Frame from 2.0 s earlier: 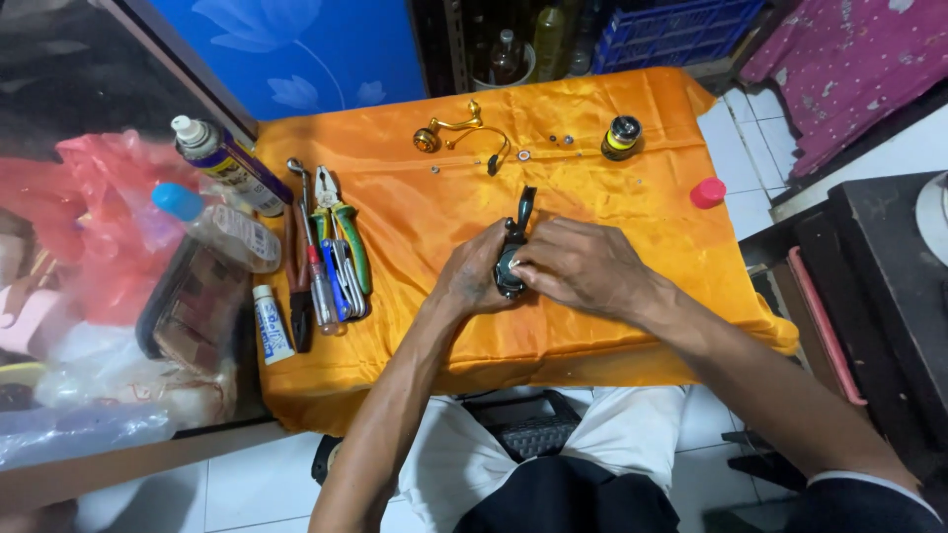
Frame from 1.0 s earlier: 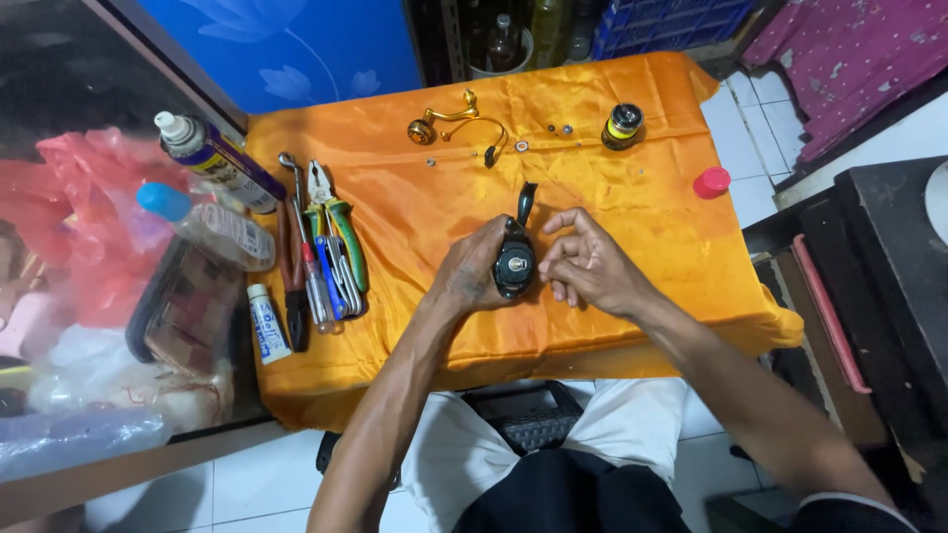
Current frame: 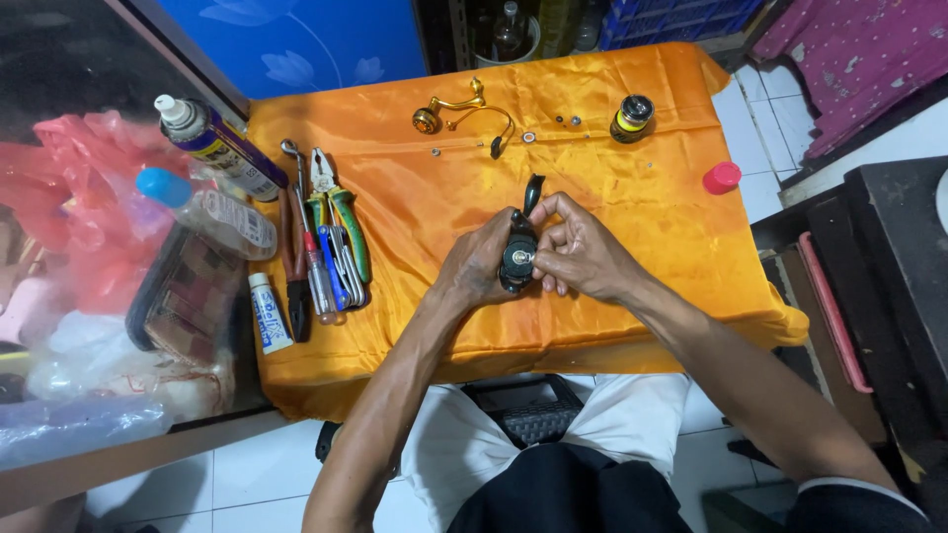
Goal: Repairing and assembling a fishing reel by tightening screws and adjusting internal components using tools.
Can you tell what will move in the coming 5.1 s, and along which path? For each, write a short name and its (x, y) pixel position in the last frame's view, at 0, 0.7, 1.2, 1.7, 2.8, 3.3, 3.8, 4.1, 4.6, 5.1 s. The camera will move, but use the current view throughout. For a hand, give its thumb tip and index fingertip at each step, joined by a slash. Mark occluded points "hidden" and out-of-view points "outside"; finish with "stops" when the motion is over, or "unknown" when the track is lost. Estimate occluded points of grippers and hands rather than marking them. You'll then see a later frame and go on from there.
black fishing reel body: (518, 253) (517, 257) (516, 258) (518, 259) (518, 260) (517, 259) (514, 259) (513, 258) (499, 236) (505, 247)
left hand: (533, 283)/(524, 236) (534, 280)/(527, 237) (535, 276)/(527, 237) (532, 281)/(524, 240) (533, 283)/(527, 240) (532, 284)/(525, 240) (528, 283)/(526, 238) (532, 278)/(530, 234) (517, 247)/(510, 216) (520, 266)/(514, 228)
right hand: (538, 263)/(530, 222) (530, 264)/(528, 254) (529, 262)/(521, 257) (538, 258)/(519, 260) (543, 265)/(528, 259) (537, 272)/(527, 261) (540, 270)/(524, 260) (541, 266)/(520, 254) (661, 177)/(651, 161) (649, 171)/(646, 163)

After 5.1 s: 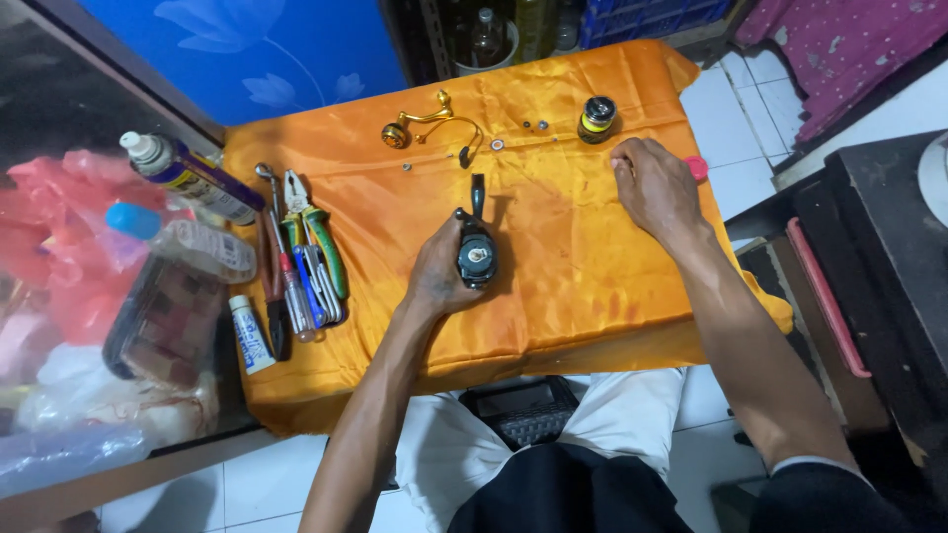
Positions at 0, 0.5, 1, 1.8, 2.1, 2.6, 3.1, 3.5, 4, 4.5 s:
right hand: (619, 167)/(615, 159) (500, 264)/(493, 253) (501, 262)/(490, 258) (506, 258)/(499, 249) (500, 264)/(497, 250) (487, 268)/(489, 250) (488, 270)/(487, 251) (483, 258)/(479, 253) stops

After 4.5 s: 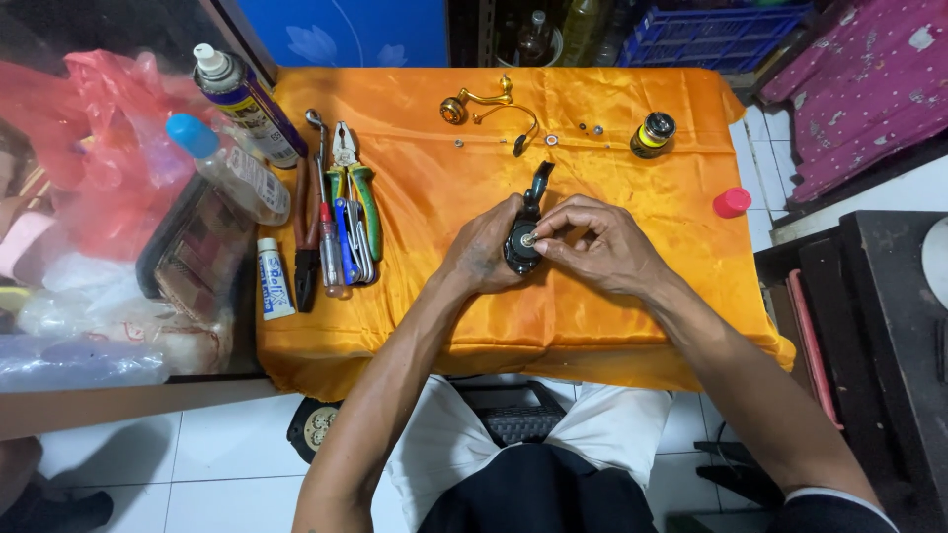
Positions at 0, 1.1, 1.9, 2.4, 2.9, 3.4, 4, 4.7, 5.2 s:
black fishing reel body: (523, 237) (524, 238) (529, 191) (526, 229) stops
screwdriver with clear and red handle: (329, 246) (329, 246) (329, 246) (329, 246) (317, 222) (690, 123) (597, 177) (590, 184) (588, 183)
right hand: (535, 247)/(536, 236) (536, 243)/(536, 227) (440, 273)/(422, 256) (345, 291)/(318, 286) (312, 278)/(300, 275) (754, 102)/(814, 18) (612, 170)/(624, 124) (609, 177)/(613, 131) (593, 181)/(610, 127)

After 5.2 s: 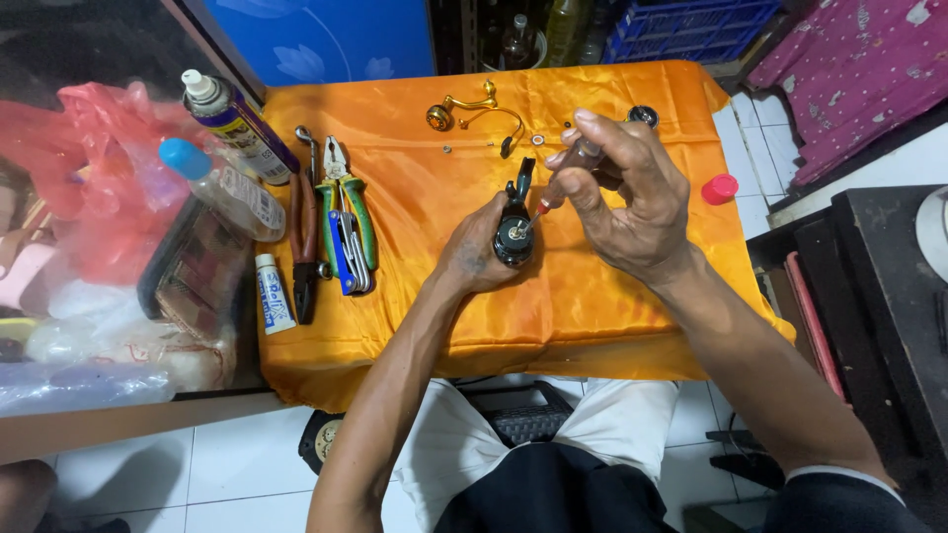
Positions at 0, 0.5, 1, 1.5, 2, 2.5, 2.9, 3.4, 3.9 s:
screwdriver with clear and red handle: (567, 176) (553, 175) (561, 171) (567, 178) (541, 219) (517, 228) (524, 220) (535, 214) (524, 226)
right hand: (570, 173)/(582, 120) (545, 182)/(553, 126) (547, 183)/(552, 122) (539, 185)/(582, 155) (543, 210)/(602, 177) (535, 196)/(547, 189) (550, 198)/(549, 188) (555, 226)/(585, 182) (545, 236)/(593, 194)

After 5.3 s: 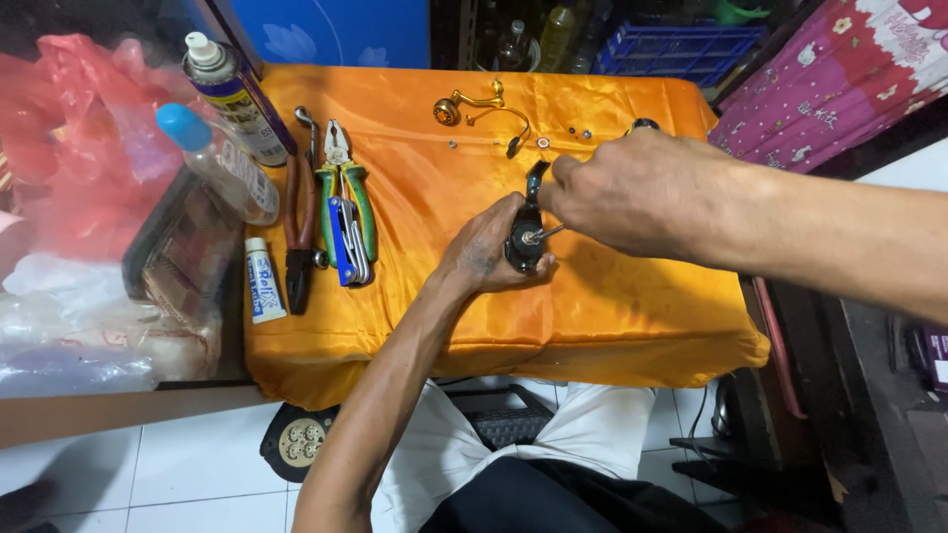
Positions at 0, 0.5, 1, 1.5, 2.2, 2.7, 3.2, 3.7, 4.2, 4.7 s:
screwdriver with clear and red handle: (558, 228) (571, 225) (565, 230) (569, 231) (544, 234) (536, 231) (617, 149) (642, 147) (652, 153) (649, 161)
right hand: (603, 203)/(595, 201) (608, 230)/(601, 206) (578, 220)/(608, 195) (594, 229)/(614, 228) (601, 214)/(619, 231) (581, 215)/(597, 228) (562, 186)/(597, 208) (584, 199)/(605, 217) (586, 203)/(600, 223) (568, 220)/(590, 224)

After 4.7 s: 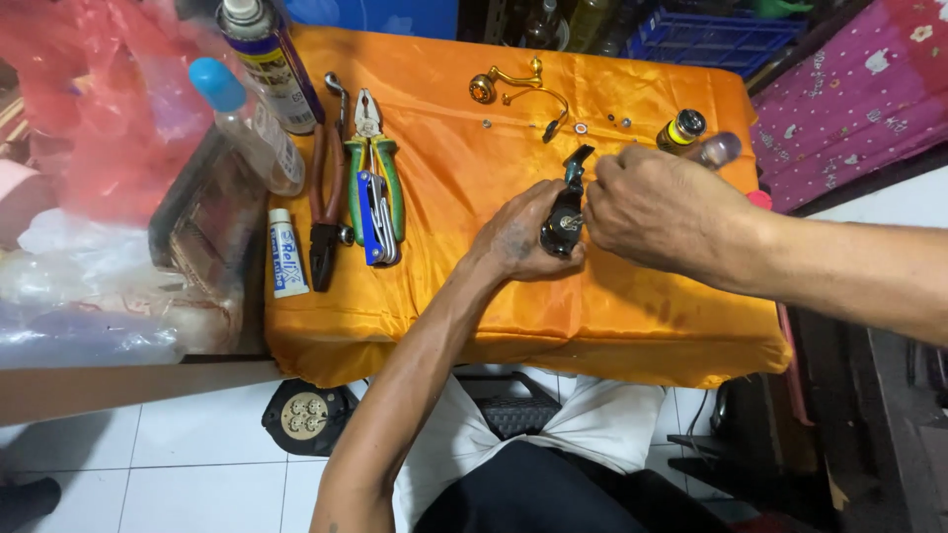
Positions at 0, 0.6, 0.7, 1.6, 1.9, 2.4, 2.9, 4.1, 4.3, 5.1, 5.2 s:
screwdriver with clear and red handle: (709, 154) (710, 152) (719, 149) (705, 165) (745, 173) (713, 157) (730, 175) (659, 239) (659, 233) (631, 229) (620, 232)
right hand: (614, 210)/(636, 217) (637, 203)/(646, 224) (632, 198)/(643, 222) (621, 213)/(634, 229) (635, 217)/(658, 234) (631, 212)/(646, 213) (624, 216)/(649, 233) (729, 243)/(693, 237) (675, 239)/(703, 223) (677, 230)/(664, 214) (691, 220)/(662, 221)

